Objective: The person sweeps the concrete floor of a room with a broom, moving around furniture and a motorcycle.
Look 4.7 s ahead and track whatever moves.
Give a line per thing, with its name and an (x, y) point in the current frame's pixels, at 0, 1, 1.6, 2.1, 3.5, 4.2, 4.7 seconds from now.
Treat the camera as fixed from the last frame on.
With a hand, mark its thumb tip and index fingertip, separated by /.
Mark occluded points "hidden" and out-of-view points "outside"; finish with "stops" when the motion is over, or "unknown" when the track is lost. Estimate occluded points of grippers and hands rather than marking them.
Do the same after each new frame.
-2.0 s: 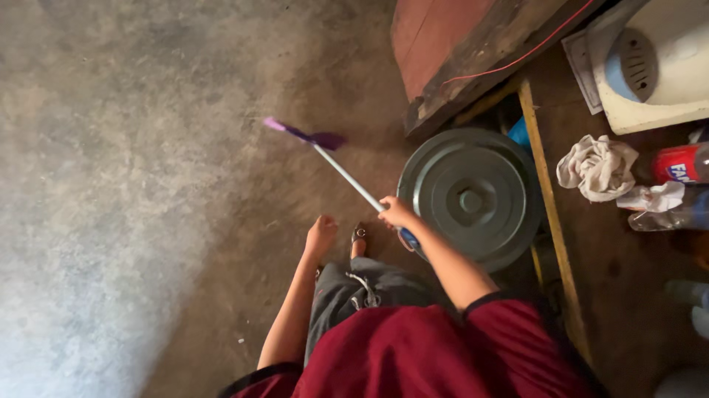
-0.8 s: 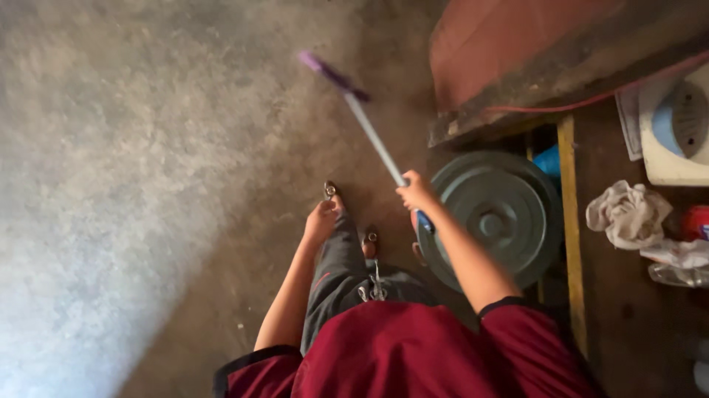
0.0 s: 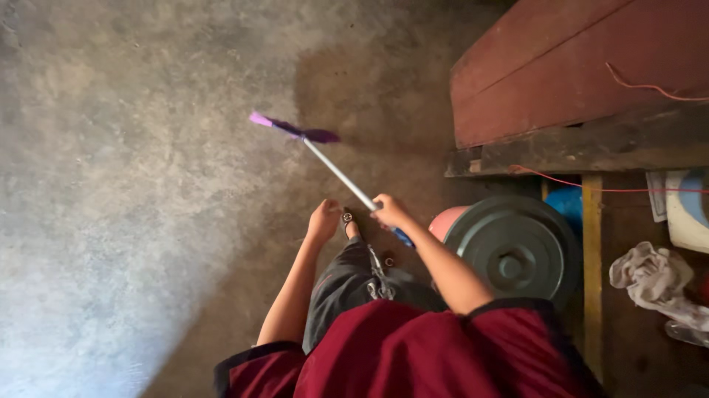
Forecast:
purple broom with gray handle: (339, 174) (365, 114) outside (454, 13) (396, 9) (346, 73) (364, 121)
left hand: (339, 210)/(335, 203) (352, 157)/(349, 150) (400, 82)/(395, 76) (416, 63)/(410, 60) (359, 112)/(352, 110) (348, 148)/(341, 147) (339, 172)/(333, 170)
right hand: (371, 214)/(373, 203) (403, 168)/(402, 155) (489, 43)/(498, 36) (458, 59)/(460, 57) (415, 51)/(415, 44) (392, 111)/(388, 101) (379, 158)/(380, 145)

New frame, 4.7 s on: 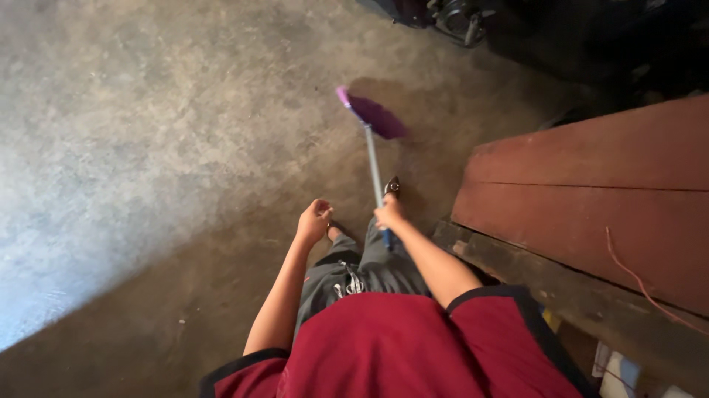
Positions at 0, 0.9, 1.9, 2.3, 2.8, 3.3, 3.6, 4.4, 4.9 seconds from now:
purple broom with gray handle: (374, 170) (353, 190) (439, 92) (397, 49) (329, 39) (333, 69) (294, 72) (269, 103) (289, 68)
left hand: (331, 209)/(326, 203) (313, 209)/(309, 203) (330, 159)/(324, 155) (330, 136)/(325, 133) (330, 130)/(325, 130) (319, 136)/(314, 135) (311, 132)/(306, 130) (286, 153)/(282, 153) (272, 146)/(267, 145)
right hand: (373, 210)/(379, 197) (352, 222)/(360, 212) (431, 125)/(437, 121) (384, 81)/(390, 73) (357, 72)/(358, 63) (344, 105)/(346, 92) (334, 103)/(334, 94) (297, 124)/(301, 117) (301, 105)/(307, 94)

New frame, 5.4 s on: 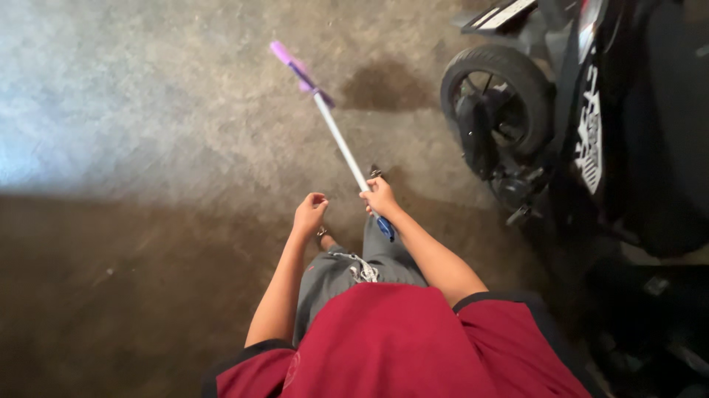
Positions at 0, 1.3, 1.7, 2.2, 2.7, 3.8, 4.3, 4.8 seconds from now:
purple broom with gray handle: (343, 146) (345, 92) (304, 138) (331, 250) (278, 203) (241, 255) (232, 298) (144, 261)
left hand: (326, 201)/(322, 196) (341, 189)/(335, 188) (332, 229)/(328, 227) (330, 264)/(326, 262) (331, 293)/(328, 290) (311, 329)/(308, 327) (257, 332)/(255, 331) (226, 322)/(225, 321)
right hand: (360, 194)/(366, 182) (350, 123)/(356, 119) (349, 159)/(350, 151) (362, 233)/(364, 233) (322, 208)/(321, 207) (288, 256)/(283, 245) (253, 280)/(256, 278) (179, 254)/(189, 254)

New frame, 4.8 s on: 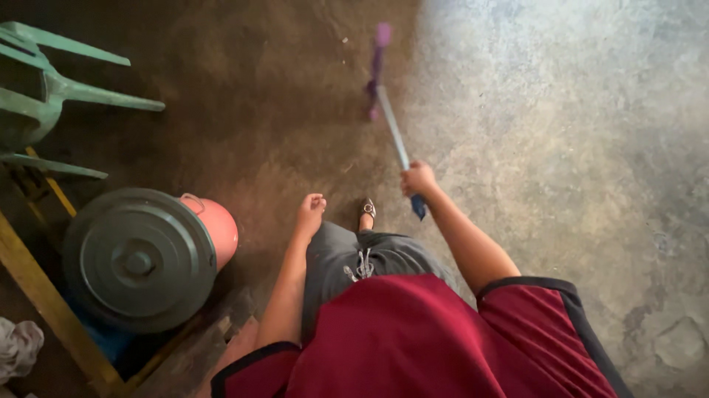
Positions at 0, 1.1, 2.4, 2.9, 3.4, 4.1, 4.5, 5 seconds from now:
purple broom with gray handle: (395, 133) (309, 80) (216, 89) (279, 11) (179, 28) outside (115, 2) outside
left hand: (325, 198)/(323, 194) (271, 131)/(272, 128) (209, 118)/(210, 117) (187, 88)/(185, 85) (179, 54)/(176, 52) (158, 26)/(158, 27) (107, 20)/(107, 20) outside
right hand: (399, 165)/(395, 171) (325, 125)/(330, 121) (235, 113)/(239, 114) (269, 48)/(283, 51) (200, 53)/(205, 57) (236, 8)/(247, 2) (148, 25)/(150, 27) (193, 1)/(196, 4)

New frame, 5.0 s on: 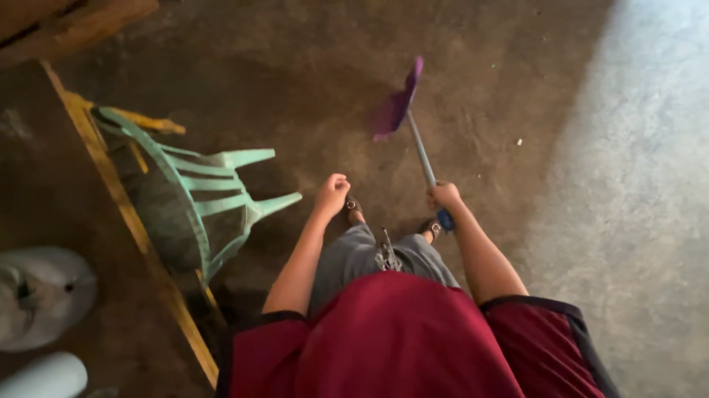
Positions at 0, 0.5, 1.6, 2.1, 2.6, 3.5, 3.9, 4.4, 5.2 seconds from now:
purple broom with gray handle: (422, 155) (345, 168) (316, 150) (418, 74) (336, 62) outside outside outside outside
left hand: (347, 183)/(343, 178) (344, 179)/(340, 172) (313, 174)/(310, 169) (306, 134)/(302, 131) (324, 86)/(321, 82) outside outside outside outside
right hand: (423, 188)/(423, 188) (369, 206)/(364, 206) (344, 184)/(343, 179) (411, 119)/(417, 117) (361, 110)/(359, 105) (377, 25)/(376, 26) (394, 43)/(396, 45) (400, 3)/(404, 4) outside

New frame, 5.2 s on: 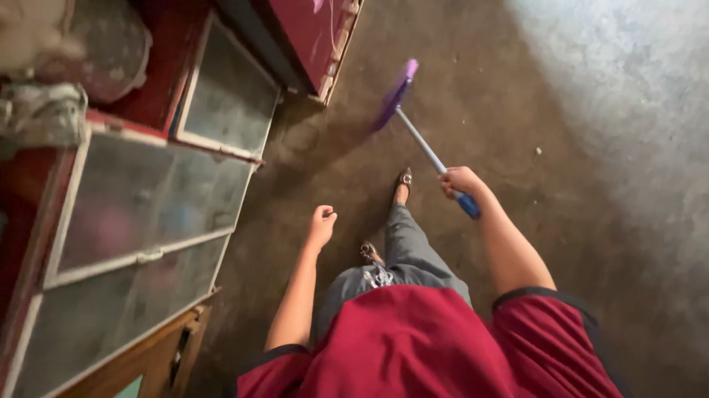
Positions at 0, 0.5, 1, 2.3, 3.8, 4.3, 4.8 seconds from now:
purple broom with gray handle: (424, 145) (406, 117) (413, 82) outside (521, 105) (475, 179) (504, 151)
left hand: (338, 210)/(333, 203) (358, 147)/(352, 143) (371, 127)/(364, 123) (388, 3)/(386, 0) (438, 57)/(439, 57) (447, 94)/(451, 92) (450, 106)/(453, 105)
right hand: (436, 181)/(436, 180) (427, 138)/(430, 140) (437, 106)/(437, 106) (444, 32)/(442, 34) (472, 148)/(486, 147) (436, 172)/(431, 174) (453, 165)/(460, 168)

